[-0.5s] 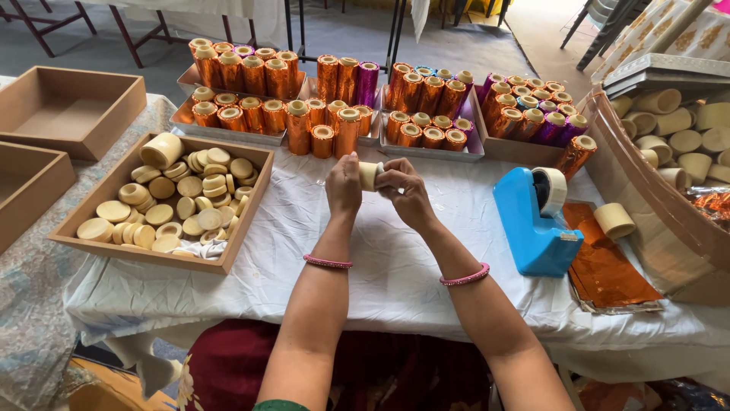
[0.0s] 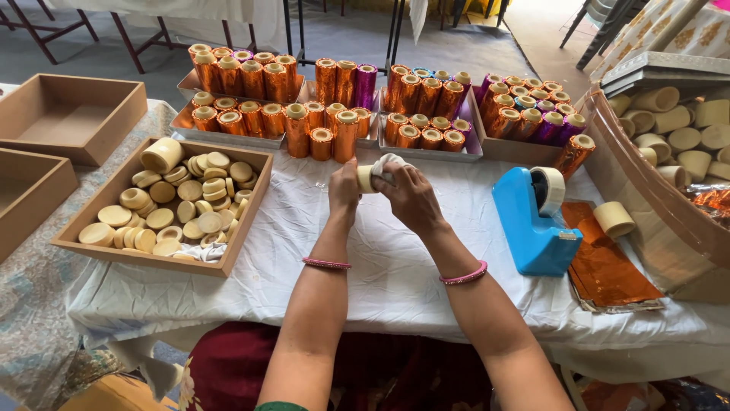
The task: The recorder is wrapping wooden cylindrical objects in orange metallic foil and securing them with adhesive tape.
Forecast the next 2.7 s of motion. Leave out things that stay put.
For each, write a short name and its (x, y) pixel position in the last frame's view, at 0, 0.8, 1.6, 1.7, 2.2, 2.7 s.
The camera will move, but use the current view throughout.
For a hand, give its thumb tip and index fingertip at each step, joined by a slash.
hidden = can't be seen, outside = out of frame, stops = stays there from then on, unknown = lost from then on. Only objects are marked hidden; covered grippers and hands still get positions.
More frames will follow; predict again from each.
short pale wooden cylinder: (368, 178) (364, 174) (378, 169) (370, 171) (383, 175) (381, 178)
small white cloth rag: (388, 167) (381, 198) (398, 193) (391, 197) (401, 198) (398, 199)
left hand: (350, 158)/(364, 176) (348, 155)/(354, 163) (377, 159)/(366, 143) (370, 156)/(362, 150) (385, 170)/(375, 146) (373, 160)/(371, 160)
right hand: (378, 186)/(374, 182) (380, 187)/(372, 174) (405, 176)/(393, 170) (396, 180)/(386, 174) (404, 178)/(395, 175) (399, 183)/(390, 179)

